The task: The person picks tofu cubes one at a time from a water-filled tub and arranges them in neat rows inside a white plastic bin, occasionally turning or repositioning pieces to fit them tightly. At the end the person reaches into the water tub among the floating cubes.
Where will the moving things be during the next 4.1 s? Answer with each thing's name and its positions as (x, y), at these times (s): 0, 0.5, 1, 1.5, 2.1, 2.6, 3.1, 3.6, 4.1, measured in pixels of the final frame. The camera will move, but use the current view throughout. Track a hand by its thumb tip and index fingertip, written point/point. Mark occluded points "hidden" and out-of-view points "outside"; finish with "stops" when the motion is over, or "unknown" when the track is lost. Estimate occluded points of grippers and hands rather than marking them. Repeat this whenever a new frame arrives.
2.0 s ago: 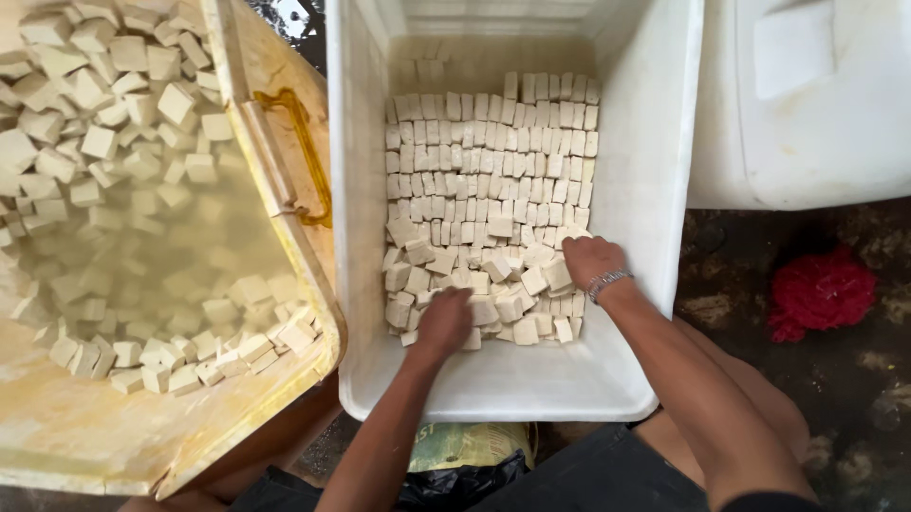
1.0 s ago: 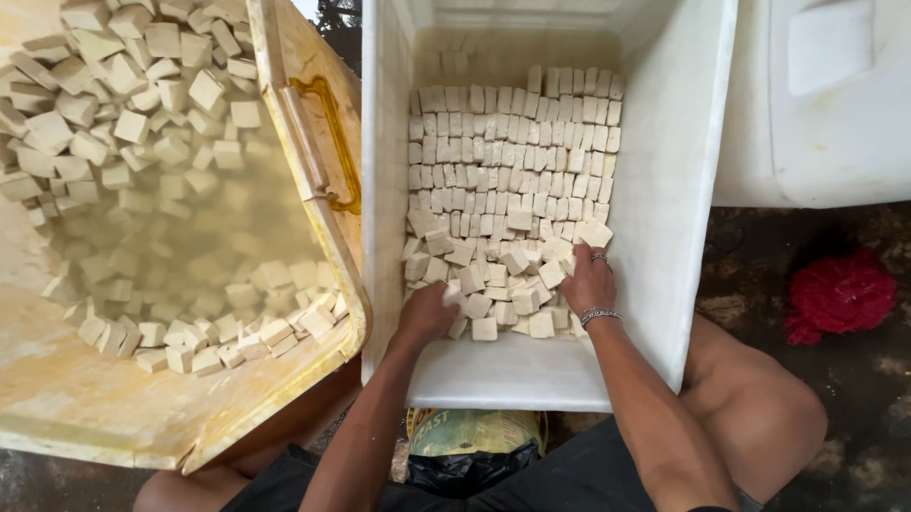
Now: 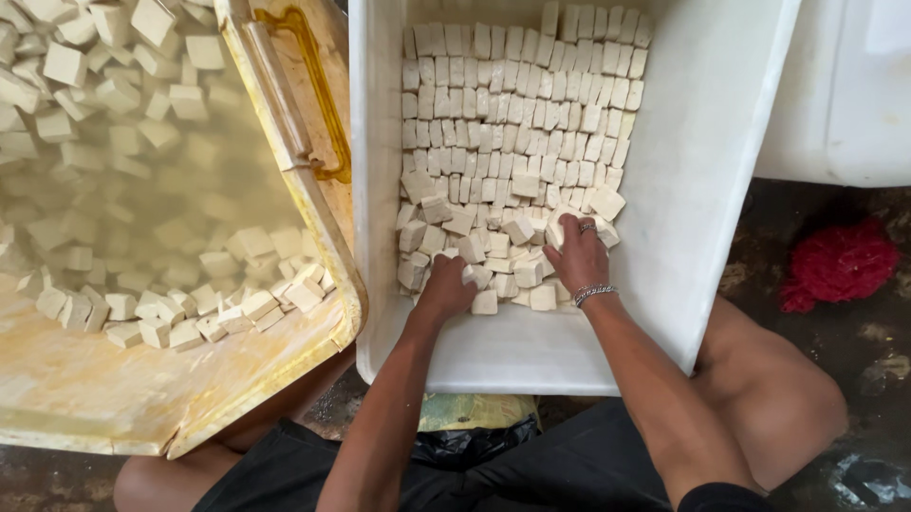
stack of tofu cubes: (564, 232) (597, 217) (580, 206) (561, 218) (495, 231) (493, 223) (496, 226) (495, 209) (506, 213)
stack of tofu cubes: (458, 266) (450, 270) (449, 264) (456, 271) (477, 283) hidden hidden hidden hidden
left hand: (477, 283)/(466, 262) (462, 271)/(443, 271) (466, 269)/(450, 267) (462, 268)/(444, 270) (485, 297)/(486, 279) (474, 295)/(480, 278) (469, 301)/(471, 305) (471, 288)/(475, 273) (466, 282)/(470, 271)
right hand: (546, 249)/(559, 222) (585, 219)/(608, 201) (564, 227)/(572, 197) (557, 235)/(556, 199) (516, 245)/(490, 233) (528, 245)/(482, 223) (527, 244)/(488, 231) (519, 239)/(487, 202) (516, 241)/(501, 209)

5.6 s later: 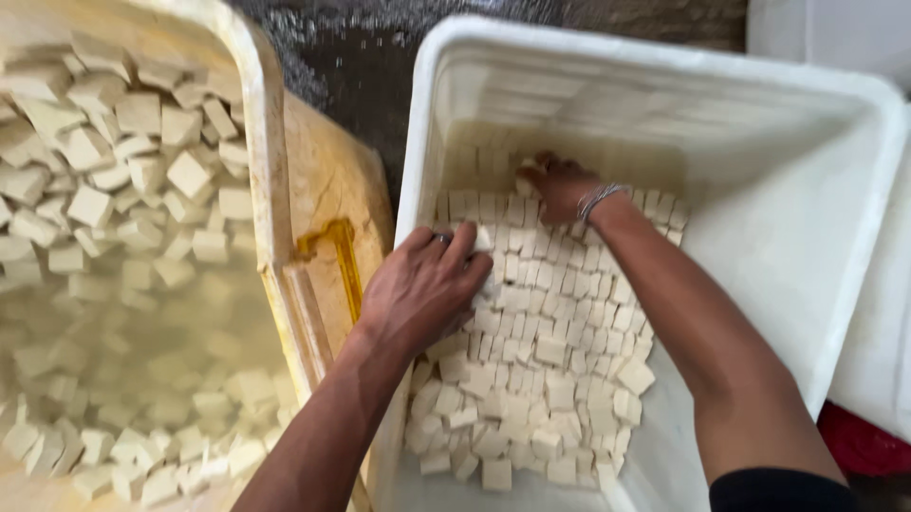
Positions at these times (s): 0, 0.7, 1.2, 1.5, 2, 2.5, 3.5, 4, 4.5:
white plastic bin: (612, 277) (612, 277) (612, 277) (612, 277) (612, 277) (612, 277) (612, 277) (624, 292) (637, 298)
stack of tofu cubes: (483, 253) (473, 255) (475, 255) (478, 252) (504, 294) (542, 411) (594, 388) (565, 291) (567, 305)
left hand: (463, 307)/(471, 257) (466, 290)/(465, 261) (466, 290)/(467, 263) (468, 296)/(470, 260) (492, 314)/(492, 252) (519, 324)/(549, 341) (497, 291)/(482, 258) (415, 265)/(391, 184) (418, 261)/(393, 184)
right hand: (540, 206)/(517, 170) (552, 192)/(557, 179) (514, 191)/(511, 184) (517, 193)/(514, 183) (501, 330)/(534, 298) (541, 379)/(551, 333) (574, 352)/(605, 321) (559, 276)/(581, 254) (568, 301)/(592, 274)

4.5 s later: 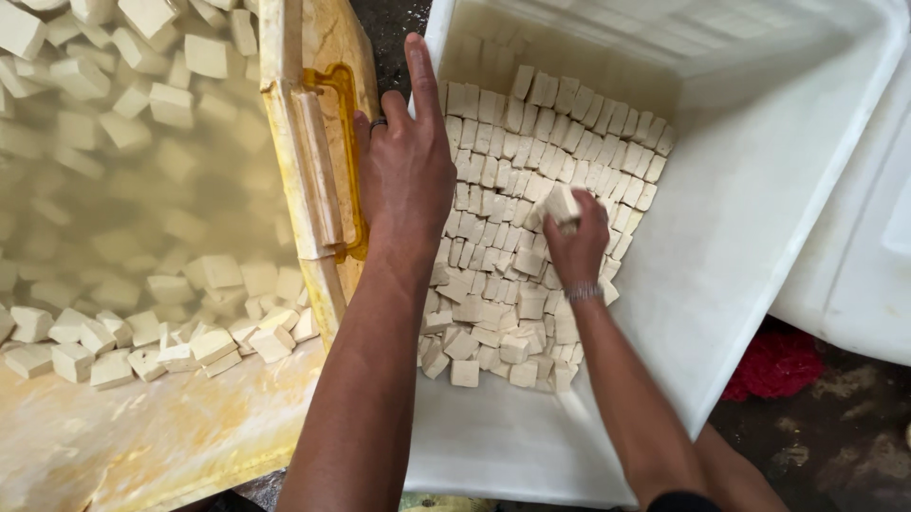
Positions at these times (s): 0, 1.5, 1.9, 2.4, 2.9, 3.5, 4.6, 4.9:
stack of tofu cubes: (558, 206) (484, 40) (482, 58) (490, 72) (490, 72) (490, 72) hidden hidden
tofu cube: hidden hidden hidden hidden hidden (499, 230) (499, 86) (468, 66)
left hand: (415, 143)/(406, 40) (424, 153)/(407, 60) (425, 152)/(407, 56) (428, 149)/(409, 54) (425, 145)/(409, 40) (426, 142)/(410, 42) (427, 144)/(407, 47) (424, 146)/(404, 54)
right hand: (547, 218)/(574, 193) (492, 79)/(476, 34) (492, 104)/(469, 72) (491, 119)/(480, 102) (461, 272)/(476, 260) (494, 241)/(510, 223) (495, 100)/(507, 81) (463, 85)/(458, 60)

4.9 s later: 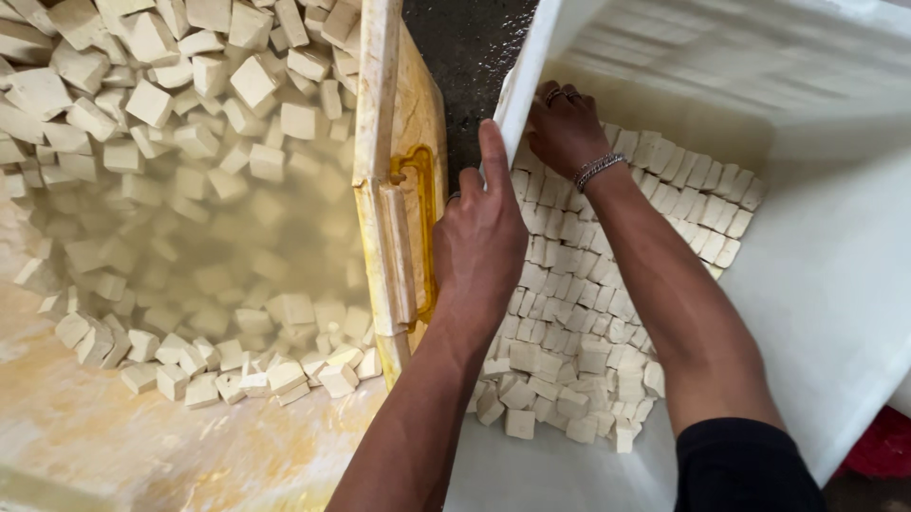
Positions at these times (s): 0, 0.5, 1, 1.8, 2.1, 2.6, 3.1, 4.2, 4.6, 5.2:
white plastic bin: (683, 256) (681, 262) (670, 270) (674, 303) (678, 301) (674, 300) (675, 303) (619, 271) (620, 270) (683, 258)
tofu cube: (672, 351) (672, 351) (672, 351) (666, 345) (591, 297) (587, 261) stops
tofu cube: hidden hidden hidden hidden hidden hidden hidden (728, 131) (728, 131) (707, 115)
tofu cube: hidden hidden hidden hidden hidden hidden (628, 362) (606, 272) stops
tofu piece: hidden hidden hidden hidden hidden hidden hidden (757, 300) outside hidden
left hand: (494, 205)/(479, 122) (496, 206)/(479, 123) (497, 192)/(485, 111) (487, 192)/(485, 148) (490, 187)/(486, 147) (492, 186)/(490, 148) (493, 187)/(491, 145) (492, 173)/(471, 117) (489, 169)/(467, 115) (491, 178)/(468, 124)
right hand: (532, 132)/(528, 108) (508, 125)/(527, 94) (470, 337)/(470, 304) (676, 358)/(675, 345) (642, 353)/(658, 330) (625, 395)/(650, 364) (645, 394)/(619, 359) (756, 300)/(758, 288) outside (663, 119)/(701, 105)

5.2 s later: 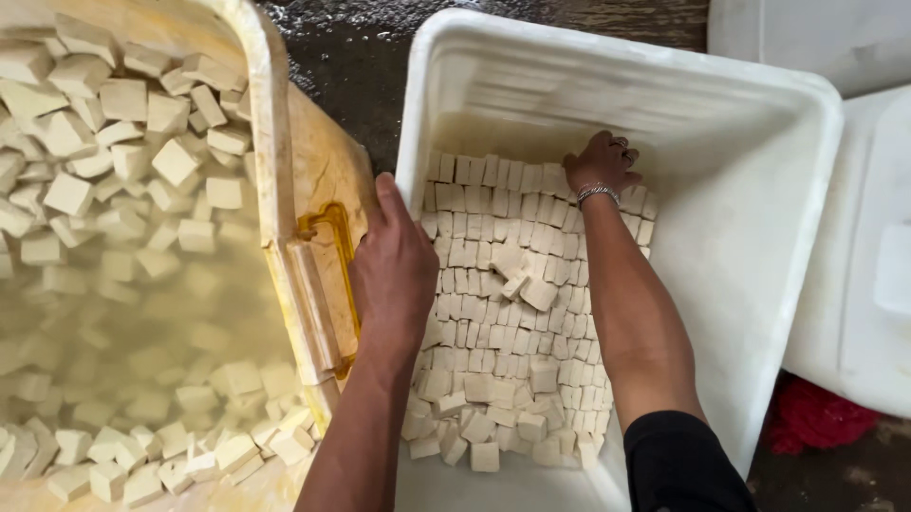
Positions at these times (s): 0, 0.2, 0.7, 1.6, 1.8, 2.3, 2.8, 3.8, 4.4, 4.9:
white plastic bin: (591, 270) (591, 267) (581, 274) (583, 267) (584, 269) (588, 264) (589, 269) (584, 260) (574, 260) (573, 277)
tofu cube: (508, 260) (508, 260) (508, 260) (508, 260) (508, 260) (504, 283) (494, 313) (618, 169) (610, 177) (614, 176)
tofu cube: (514, 284) (514, 284) (515, 285) (494, 312) (494, 312) (494, 312) (496, 319) hidden hidden hidden
tofu cube: (598, 144) (597, 142) (555, 242) (549, 242) (560, 238) (522, 271) (500, 307) hidden hidden hidden
tofu cube: (538, 294) (538, 294) (538, 292) (557, 244) (565, 233) (525, 263) (504, 303) hidden hidden hidden
right hand: (570, 151)/(600, 136) (582, 155)/(607, 132) (509, 305)/(527, 277) (538, 245)/(559, 233) (548, 245)/(569, 224) (507, 283)/(525, 256) (497, 332)/(500, 301) (630, 173)/(608, 156) (609, 178)/(612, 165) (490, 379)/(491, 363)

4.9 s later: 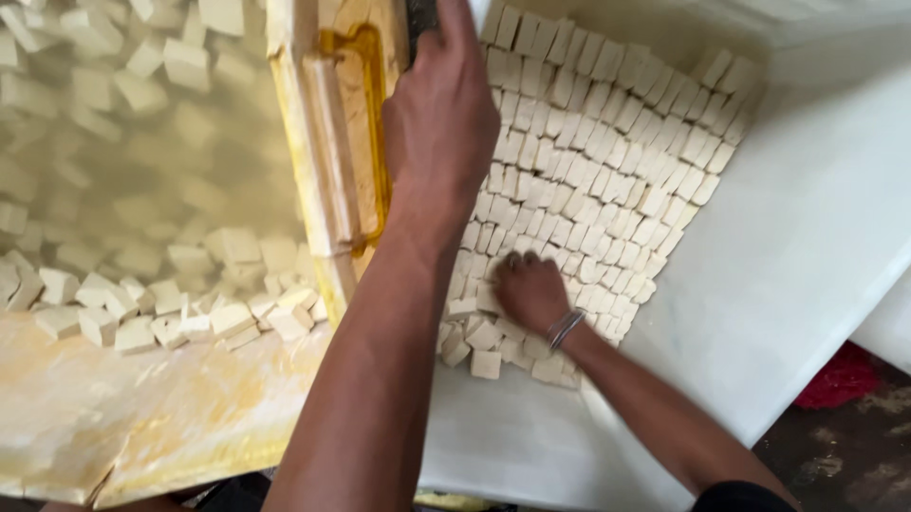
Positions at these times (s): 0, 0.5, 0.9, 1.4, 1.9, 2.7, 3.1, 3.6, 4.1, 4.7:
white plastic bin: (641, 185) (641, 202) (643, 202) (644, 205) (643, 216) (642, 217) (645, 212) (656, 207) (666, 200) (662, 195)
tofu cube: (501, 267) (525, 183) (564, 98) stops
tofu cube: hidden hidden hidden hidden (569, 209) (589, 178) (589, 178) (589, 178) (590, 177) (573, 175)
stack of tofu cubes: hidden hidden hidden hidden hidden (540, 327) (555, 293) (545, 287) (589, 164) (597, 157)
left hand: (456, 81)/(447, 8) (458, 77)/(469, 61) (453, 75)/(467, 67) (456, 68)/(468, 51) (455, 60)/(464, 56) (450, 63)/(454, 62) (451, 58)/(456, 46) (460, 51)/(440, 3) (456, 60)/(430, 2) (460, 56)/(439, 12)
right hand: (500, 288)/(504, 272) (515, 283)/(521, 268) (489, 340)/(478, 315) (485, 345)/(473, 316) (544, 324)/(550, 304) (555, 346)/(536, 337) (567, 313)/(552, 302) (554, 311)/(541, 283) (577, 192)/(597, 158) (575, 184)/(614, 148)

